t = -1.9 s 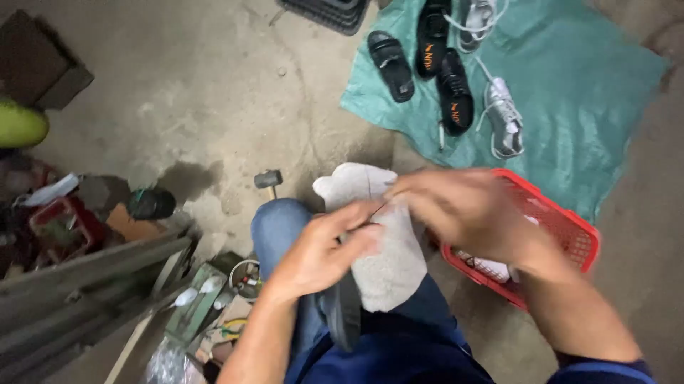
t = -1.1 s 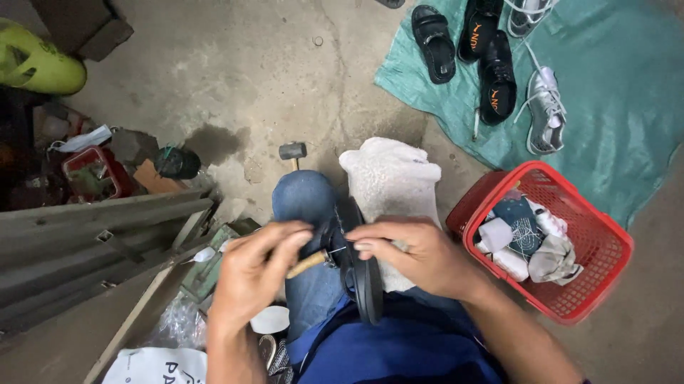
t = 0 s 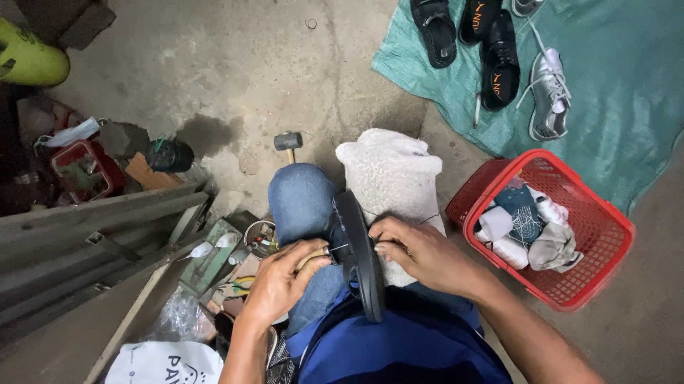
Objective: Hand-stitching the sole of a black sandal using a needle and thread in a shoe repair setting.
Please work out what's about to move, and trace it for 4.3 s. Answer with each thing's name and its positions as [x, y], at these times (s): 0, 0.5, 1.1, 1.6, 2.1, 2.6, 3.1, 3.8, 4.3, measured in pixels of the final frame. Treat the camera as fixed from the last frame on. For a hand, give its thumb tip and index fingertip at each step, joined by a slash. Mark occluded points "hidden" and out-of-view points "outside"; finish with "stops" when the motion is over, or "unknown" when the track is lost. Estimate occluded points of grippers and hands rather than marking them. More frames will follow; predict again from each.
black sandal: [359, 255] [359, 255] [365, 255] [359, 252] [358, 253] [355, 253] [355, 253] [384, 219] [392, 213]
wooden-handled stitching awl: [316, 254] [322, 255] [336, 253] [332, 253] [320, 260] [279, 290] [297, 290] [266, 292] [334, 254]
black thread: [422, 221] [425, 221] [412, 224] [412, 224] [372, 222] [399, 239] [404, 241] hidden hidden
left hand: [324, 263]/[325, 244] [325, 265]/[329, 251] [342, 261]/[340, 255] [349, 259]/[334, 258] [348, 261]/[307, 269] [298, 279]/[291, 276] [318, 277]/[326, 274] [286, 278]/[304, 259] [368, 251]/[345, 209]
right hand: [381, 246]/[373, 241] [380, 246]/[375, 240] [403, 257]/[354, 235] [404, 243]/[341, 243] [398, 245]/[343, 244] [480, 264]/[460, 216] unknown

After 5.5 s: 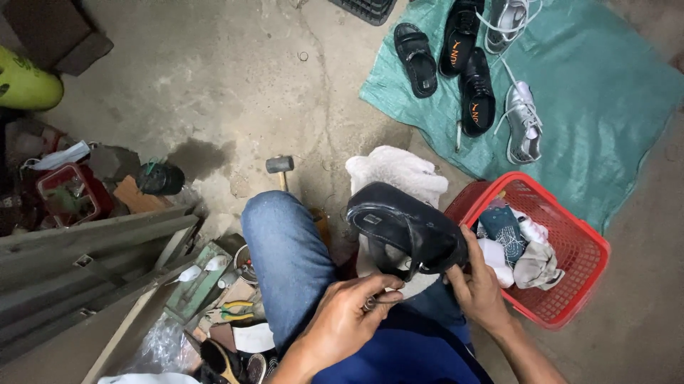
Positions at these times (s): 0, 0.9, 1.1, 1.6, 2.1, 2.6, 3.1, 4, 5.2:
black sandal: [406, 227] [337, 230] [332, 233] [331, 238] [331, 238] [331, 238] [331, 238] [386, 213] [533, 173]
wooden-handled stitching awl: [371, 302] [207, 332] outside outside [208, 338] [294, 271] [247, 297] hidden [147, 258]
black thread: [407, 271] [282, 271] [294, 291] [380, 219] [382, 214] [360, 249] [406, 233] [372, 258] [406, 232]
left hand: [388, 300]/[397, 289] [206, 306]/[209, 316] outside [137, 381]/outside [215, 340]/[213, 331] [310, 258]/[316, 250] [265, 285]/[273, 281] [364, 304]/[366, 301] [166, 242]/[168, 244]
right hand: [449, 265]/[462, 228] [344, 273]/[355, 224] [333, 288]/[348, 224] [653, 266]/[605, 284] [463, 236]/[467, 209] [357, 278]/[358, 297] [350, 233]/[354, 247] [442, 208]/[425, 183] [613, 183]/[571, 150]

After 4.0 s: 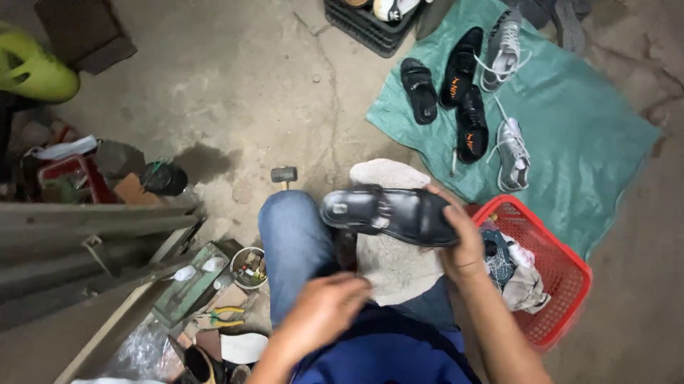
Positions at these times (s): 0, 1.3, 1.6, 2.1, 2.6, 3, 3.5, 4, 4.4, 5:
black sandal: [391, 214] [523, 190] [480, 217] [411, 186] [395, 203] [366, 218] [370, 226] [383, 231] stops
wooden-handled stitching awl: hidden [158, 241] [113, 236] [142, 266] [175, 299] [204, 328] [196, 314] [364, 244] [374, 235] [379, 232]
black thread: [376, 256] [406, 239] [306, 231] [373, 248] [305, 249] [300, 249] [299, 266] [295, 253] stops
left hand: [369, 295]/[370, 293] [178, 227]/[179, 230] [138, 211]/[142, 216] [211, 270]/[207, 262] [384, 303]/[393, 296] [228, 297]/[238, 289] [217, 307]/[209, 294] [375, 261]/[384, 238] [385, 251]/[393, 225] [389, 245]/[397, 221]
right hand: [445, 210]/[428, 189] [593, 199]/[556, 171] [548, 215]/[515, 178] [458, 198]/[453, 156] [419, 221]/[426, 183] [387, 245]/[397, 201] [401, 243]/[399, 231] [423, 249]/[416, 241] [424, 241]/[413, 228] [427, 240]/[417, 222]

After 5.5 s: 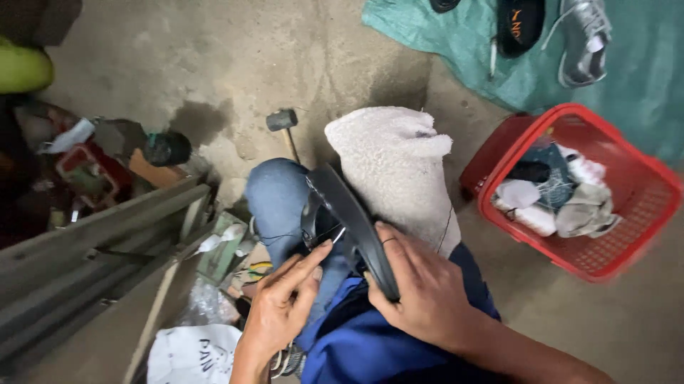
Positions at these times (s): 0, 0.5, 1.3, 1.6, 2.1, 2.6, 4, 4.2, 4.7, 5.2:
black sandal: [348, 229] [329, 231] [332, 228] [327, 233] [325, 232] [312, 234] [347, 235] stops
wooden-handled stitching awl: [327, 246] [318, 236] [312, 238] [284, 261] [306, 244] [262, 261] [321, 243] [325, 241] [315, 250] [287, 268]
black thread: [278, 235] [278, 235] [278, 235] [278, 235] [278, 235] [278, 235] [278, 235] [379, 250] [360, 230] [299, 231]
left hand: [316, 273]/[328, 244] [299, 255]/[320, 232] [328, 233]/[340, 217] [303, 254]/[307, 243] [316, 244]/[323, 235] [276, 248]/[289, 245] [321, 251]/[322, 248] [322, 251]/[324, 248] [325, 268]/[328, 248] [308, 280]/[286, 263]
right hand: [370, 273]/[378, 230] [351, 295]/[364, 224] [360, 288]/[370, 217] [345, 276]/[341, 238] [350, 298]/[360, 231] [311, 303]/[296, 268] [388, 270]/[386, 270] [384, 275]/[377, 271] [355, 249]/[340, 232] [345, 256]/[337, 244]

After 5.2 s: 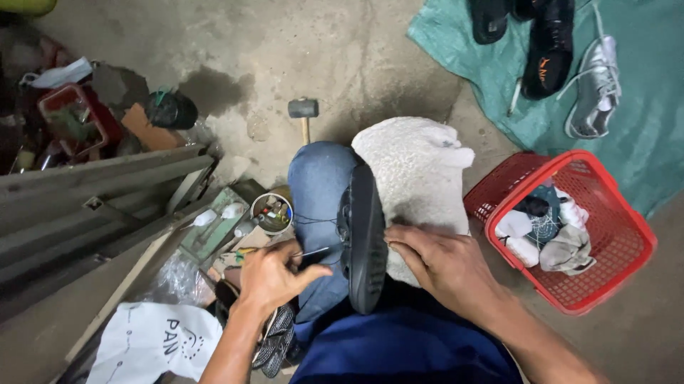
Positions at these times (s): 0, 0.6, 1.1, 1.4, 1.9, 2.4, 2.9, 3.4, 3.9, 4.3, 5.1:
black sandal: [362, 237] [362, 237] [394, 225] [399, 219] [400, 216] [399, 219] [402, 218] [393, 216] [390, 217] [380, 216] [377, 227]
wooden-handled stitching awl: [303, 256] [310, 253] [311, 264] [377, 242] [363, 225] [379, 233] [335, 285] [159, 310] [186, 296] [208, 284] [322, 265]
black thread: [318, 222] [331, 226] [329, 213] [319, 215] [301, 217] [304, 221] [307, 225] [308, 253] [307, 254] [317, 226] [420, 232]
left hand: [327, 271]/[299, 252] [304, 255]/[313, 283] [332, 259]/[327, 268] [374, 236]/[378, 219] [360, 226]/[366, 217] [374, 228]/[378, 225] [372, 290]/[368, 288] [178, 305]/[173, 309] [118, 352]/[100, 352] [216, 275]/[209, 271] [348, 255]/[362, 247]
right hand: [393, 249]/[386, 236] [449, 308]/[433, 314] [402, 286]/[421, 233] [417, 271]/[435, 249] [424, 266]/[443, 263] [422, 268]/[445, 263] [431, 262]/[449, 259] [437, 252]/[450, 247] [406, 253]/[433, 245] [412, 269]/[438, 268] [610, 223]/[581, 261]

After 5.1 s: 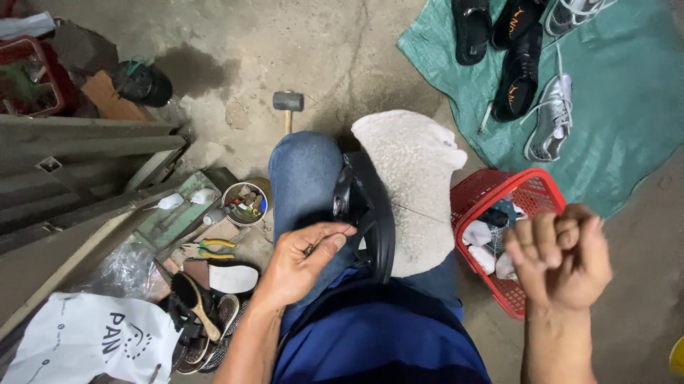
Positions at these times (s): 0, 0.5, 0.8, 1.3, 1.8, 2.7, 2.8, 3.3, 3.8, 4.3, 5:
black sandal: [367, 215] [367, 215] [398, 218] [404, 217] [405, 217] [385, 230] [383, 228] [373, 226] [381, 223] [366, 227] [361, 225]
wooden-handled stitching awl: [312, 247] [336, 254] [336, 258] [406, 244] [410, 233] [382, 227] [382, 225] [386, 222] [320, 245] [355, 233] [313, 238]
black thread: [422, 214] [427, 222] [429, 236] [432, 260] stops
left hand: [341, 239]/[354, 233] [361, 250]/[374, 234] [360, 247]/[366, 237] [417, 271]/[432, 240] [421, 251]/[435, 220] [357, 245]/[383, 224] [358, 239]/[386, 220] [388, 225]/[407, 210] [341, 245]/[344, 231] [363, 237]/[371, 226] [337, 231]/[340, 227]
right hand: [589, 216]/[562, 250] [464, 256]/[470, 227] [439, 244]/[440, 220] [458, 234]/[445, 228] [461, 232]/[447, 228] [401, 268]/[421, 229] [396, 269]/[419, 228] [384, 278]/[415, 228] [403, 270]/[399, 234] [378, 282]/[407, 234] [345, 282]/[381, 234]

